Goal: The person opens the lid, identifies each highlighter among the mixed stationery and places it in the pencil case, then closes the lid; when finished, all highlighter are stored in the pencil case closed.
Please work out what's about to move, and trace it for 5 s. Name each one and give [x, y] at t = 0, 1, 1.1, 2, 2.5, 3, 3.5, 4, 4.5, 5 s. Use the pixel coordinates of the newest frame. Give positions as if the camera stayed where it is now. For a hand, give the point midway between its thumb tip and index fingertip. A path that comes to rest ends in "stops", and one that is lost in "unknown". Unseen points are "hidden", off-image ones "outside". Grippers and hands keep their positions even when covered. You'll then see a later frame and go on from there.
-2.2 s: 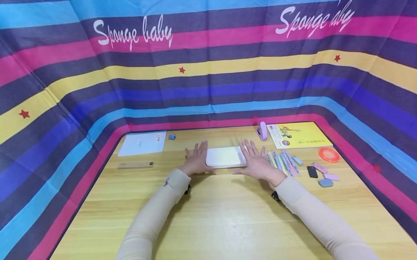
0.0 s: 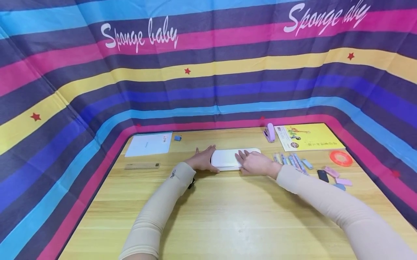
white hinged pencil case: [236, 159] [236, 159] [235, 159] [236, 155] [236, 151] stops
right hand: [237, 162] [237, 150] [237, 149] [237, 140] [234, 132] [234, 133] [240, 135] [265, 120] [282, 139] [296, 154]

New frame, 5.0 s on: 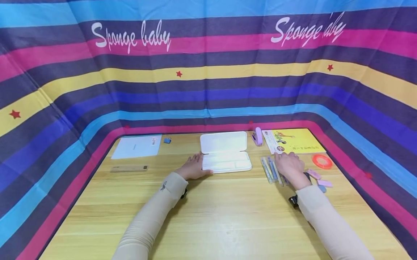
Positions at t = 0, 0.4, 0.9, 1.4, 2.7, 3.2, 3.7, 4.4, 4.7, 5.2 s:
light blue highlighter: hidden hidden [283, 163] [282, 162] [255, 153] [236, 154] [229, 158] stops
right hand: [281, 156] [290, 163] [290, 172] [287, 169] [256, 153] [239, 153] [231, 157] [232, 157] [232, 155] [238, 157]

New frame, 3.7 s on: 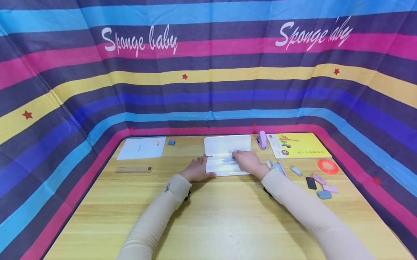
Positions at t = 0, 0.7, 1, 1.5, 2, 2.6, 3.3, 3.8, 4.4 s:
right hand: [235, 160] [235, 159] [236, 157] [242, 160] [262, 161] [280, 162] [286, 172] stops

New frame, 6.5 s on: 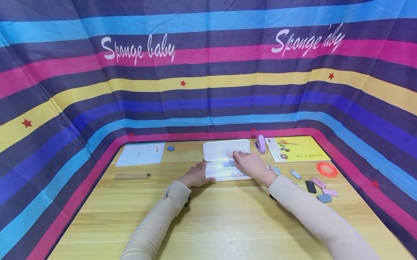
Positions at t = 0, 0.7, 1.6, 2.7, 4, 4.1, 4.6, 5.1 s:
pink highlighter: [233, 157] [228, 165] [226, 167] stops
periwinkle blue highlighter: [282, 179] [282, 179] [282, 179] [282, 179] [284, 179] [284, 179] [285, 176] [287, 172]
right hand: [236, 159] [227, 164] [229, 167] [283, 173] [285, 179] [285, 180] [286, 177] [290, 172]

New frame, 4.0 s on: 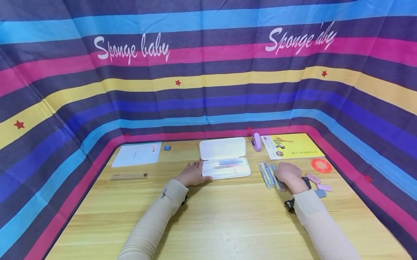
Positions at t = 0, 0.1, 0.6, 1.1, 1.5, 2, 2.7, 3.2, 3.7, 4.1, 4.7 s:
periwinkle blue highlighter: [278, 176] [278, 176] [279, 173] [281, 169] [280, 164] [272, 158] [238, 158] [224, 162] [224, 163] [228, 164] [228, 164]
right hand: [280, 176] [280, 176] [281, 174] [284, 169] [284, 167] [277, 161] [244, 159] [228, 162] [228, 164] [235, 161] [257, 156]

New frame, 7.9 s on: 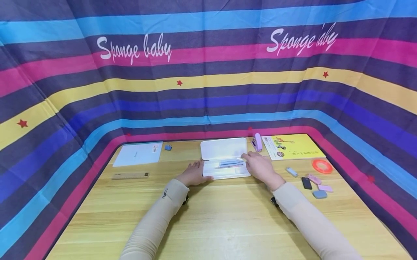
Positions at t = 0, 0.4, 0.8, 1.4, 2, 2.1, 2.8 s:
pale yellow highlighter: [244, 158] [230, 162] [226, 161] stops
right hand: [244, 161] [234, 163] [230, 163] [226, 165] [230, 164] [231, 164] [252, 158]

